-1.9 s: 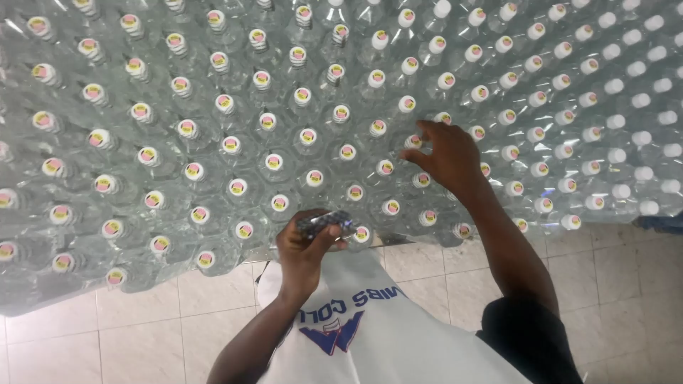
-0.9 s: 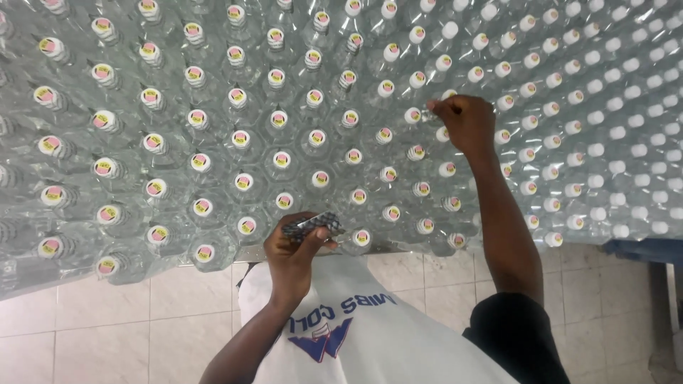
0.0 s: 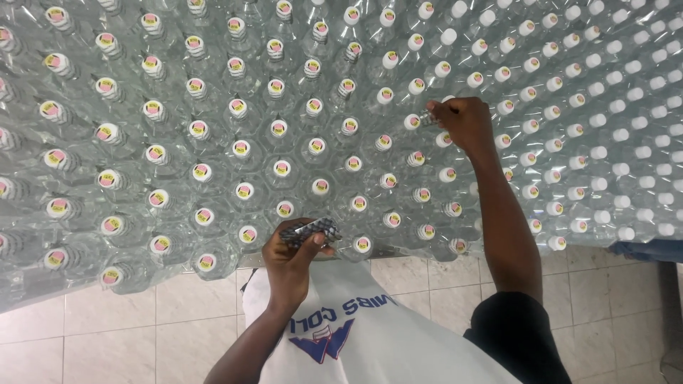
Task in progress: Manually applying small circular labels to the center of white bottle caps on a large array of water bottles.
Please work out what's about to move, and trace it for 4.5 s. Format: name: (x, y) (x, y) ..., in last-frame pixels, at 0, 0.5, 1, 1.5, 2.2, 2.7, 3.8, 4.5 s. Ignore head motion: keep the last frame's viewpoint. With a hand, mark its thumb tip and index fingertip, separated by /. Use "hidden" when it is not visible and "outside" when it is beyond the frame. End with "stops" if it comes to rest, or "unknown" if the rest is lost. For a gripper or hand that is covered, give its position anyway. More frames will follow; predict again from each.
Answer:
bundle of printed plastic cap sleeves: (311, 231) (308, 232) (308, 231) (310, 235) (315, 216) (314, 221) (297, 226) (298, 226)
printed plastic cap sleeve: (428, 118) (427, 116) (422, 119) (414, 124) stops
printed plastic cap sleeve: hidden hidden hidden hidden hidden (358, 203) (390, 93) (386, 98)
left hand: (320, 235)/(315, 225) (318, 237)/(313, 227) (317, 236)/(313, 228) (322, 238)/(317, 228) (328, 220)/(322, 210) (327, 223)/(320, 211) (305, 227)/(299, 218) (307, 228)/(303, 221)
right hand: (429, 105)/(434, 119) (432, 106)/(433, 117) (422, 107)/(425, 121) (402, 130)/(414, 117) (373, 177)/(376, 157) (365, 194)/(364, 186) (395, 82)/(401, 92) (376, 104)/(389, 93)

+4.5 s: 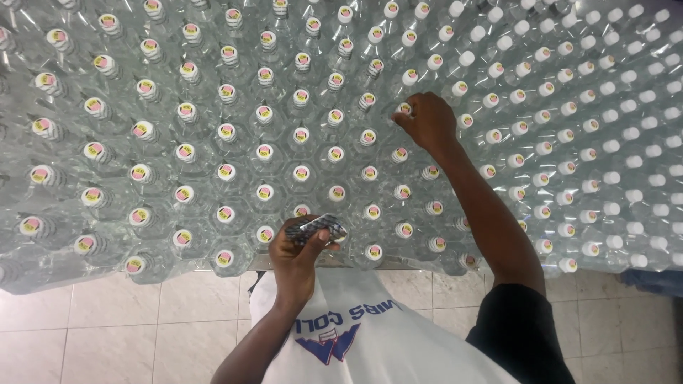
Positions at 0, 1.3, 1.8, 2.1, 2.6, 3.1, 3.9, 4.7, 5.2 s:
bundle of printed plastic cap sleeves: (316, 228) (299, 234) (296, 231) (290, 232) (288, 234) (290, 232) (291, 232) (294, 232) (308, 211)
printed plastic cap sleeve: hidden (427, 68) (423, 70) (425, 69) (441, 62) (430, 70) (418, 73) (409, 80) (407, 79)
left hand: (325, 230)/(321, 223) (310, 236)/(305, 227) (307, 233)/(300, 226) (302, 232)/(298, 226) (300, 235)/(295, 227) (303, 232)/(297, 226) (304, 231)/(299, 225) (307, 233)/(300, 225) (326, 212)/(319, 200)
right hand: (394, 117)/(407, 107) (424, 53)/(446, 80) (423, 58)/(449, 80) (427, 56)/(448, 80) (445, 48)/(460, 74) (432, 54)/(455, 80) (415, 54)/(438, 80) (401, 93)/(409, 79) (328, 211)/(332, 198)

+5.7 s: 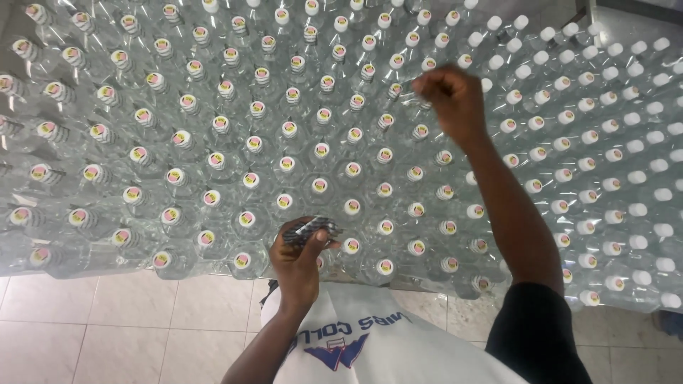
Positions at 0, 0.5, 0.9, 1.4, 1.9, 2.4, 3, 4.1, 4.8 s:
bundle of printed plastic cap sleeves: (311, 231) (288, 233) (285, 231) (286, 231) (299, 221) (304, 214) (272, 225) (263, 220) (259, 223)
printed plastic cap sleeve: (410, 93) (410, 49) (401, 54) (397, 63) (395, 62) (395, 62) (395, 62) hidden hidden
printed plastic cap sleeve: hidden hidden hidden hidden hidden (318, 202) (390, 32) (373, 40) (369, 46)
left hand: (322, 232)/(316, 224) (298, 232)/(295, 228) (297, 231)/(293, 226) (297, 230)/(294, 224) (311, 223)/(304, 214) (322, 215)/(314, 205) (284, 224)/(279, 217) (274, 219)/(269, 214) (270, 222)/(265, 218)
right hand: (414, 84)/(419, 87) (411, 38)/(431, 61) (404, 44)/(425, 63) (382, 70)/(400, 55) (384, 67)/(401, 43) (320, 210)/(324, 204) (391, 22)/(397, 33) (373, 25)/(386, 47) (363, 51)/(384, 50)

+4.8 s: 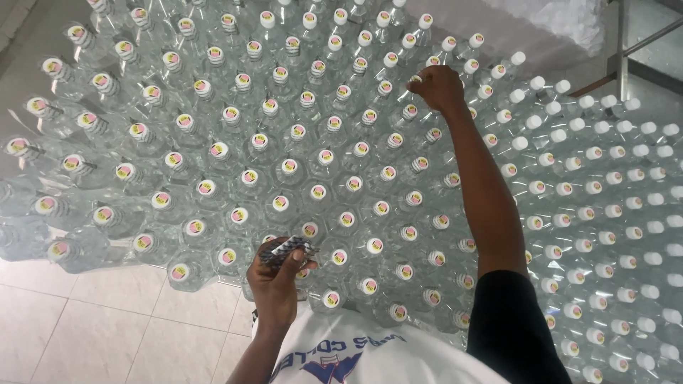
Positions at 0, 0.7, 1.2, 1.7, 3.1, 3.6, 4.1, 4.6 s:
bundle of printed plastic cap sleeves: (287, 251) (314, 243) (318, 248) (290, 249) (286, 237) (301, 240) (280, 244) (250, 236)
printed plastic cap sleeve: hidden (332, 236) (367, 173) (405, 47) hidden hidden hidden hidden
printed plastic cap sleeve: hidden hidden hidden hidden hidden (317, 230) (360, 45) (341, 33)
left hand: (299, 251)/(293, 245) (330, 245)/(322, 234) (330, 248)/(323, 239) (302, 247)/(295, 242) (298, 237)/(293, 230) (321, 243)/(313, 232) (293, 243)/(285, 235) (261, 233)/(257, 228)
right hand: (407, 85)/(429, 89) (339, 256)/(342, 238) (374, 171)/(373, 163) (407, 36)/(419, 60) (348, 83)/(361, 66) (323, 234)/(322, 224) (362, 32)/(373, 46) (342, 17)/(359, 41)

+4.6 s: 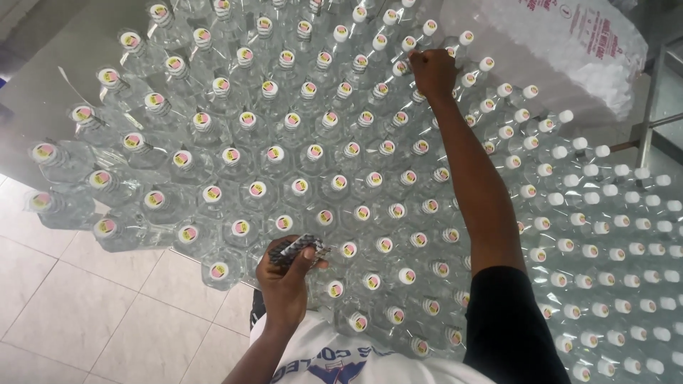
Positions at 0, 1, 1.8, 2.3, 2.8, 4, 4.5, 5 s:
bundle of printed plastic cap sleeves: (297, 251) (290, 256) (289, 259) (328, 259) (386, 299) (342, 292) (342, 292) (366, 303)
printed plastic cap sleeve: hidden hidden hidden hidden (463, 333) (535, 233) (528, 231) (525, 234)
left hand: (309, 250)/(303, 244) (302, 258)/(295, 249) (300, 261)/(293, 250) (347, 259)/(338, 249) (400, 308)/(393, 294) (352, 293)/(344, 285) (353, 294)/(344, 286) (378, 308)/(370, 297)
right hand: (411, 49)/(422, 75) (383, 69)/(406, 55) (389, 73)/(406, 79) (365, 229)/(366, 216) (441, 312)/(442, 302) (538, 221)/(556, 253) (513, 222)/(523, 229) (507, 232)/(521, 229)

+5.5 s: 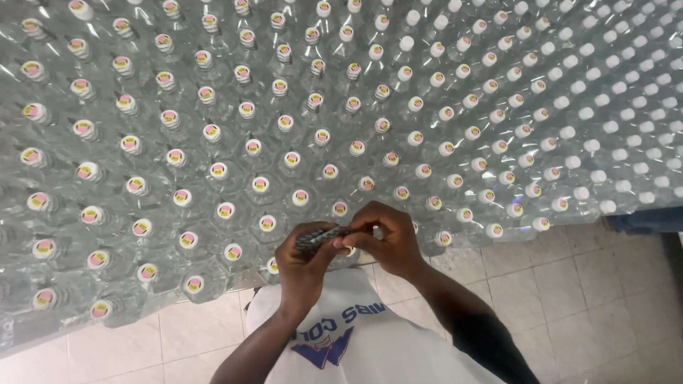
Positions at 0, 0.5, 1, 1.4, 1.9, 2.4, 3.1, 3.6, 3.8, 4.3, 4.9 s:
bundle of printed plastic cap sleeves: (320, 238) (322, 241) (339, 223) (328, 229) (309, 231) (306, 233) (302, 239) (321, 247) (357, 257) (367, 256) (372, 262)
printed plastic cap sleeve: (341, 231) (365, 214) (356, 218) (435, 173) (441, 171) (439, 169) (412, 163) (433, 185) (444, 196) hidden hidden
printed plastic cap sleeve: hidden hidden hidden hidden hidden hidden hidden hidden hidden (386, 253) (490, 225)
left hand: (341, 240)/(332, 228) (346, 240)/(339, 231) (353, 227)/(349, 214) (336, 230)/(333, 218) (316, 232)/(311, 223) (313, 234)/(309, 225) (317, 240)/(312, 228) (337, 247)/(331, 235) (371, 257)/(367, 245) (383, 262)/(381, 250) (385, 267)/(383, 259)
right hand: (344, 239)/(349, 227) (379, 218)/(379, 209) (364, 220)/(365, 213) (442, 171)/(443, 171) (450, 163)/(450, 174) (446, 162)/(444, 177) (399, 169)/(419, 159) unknown

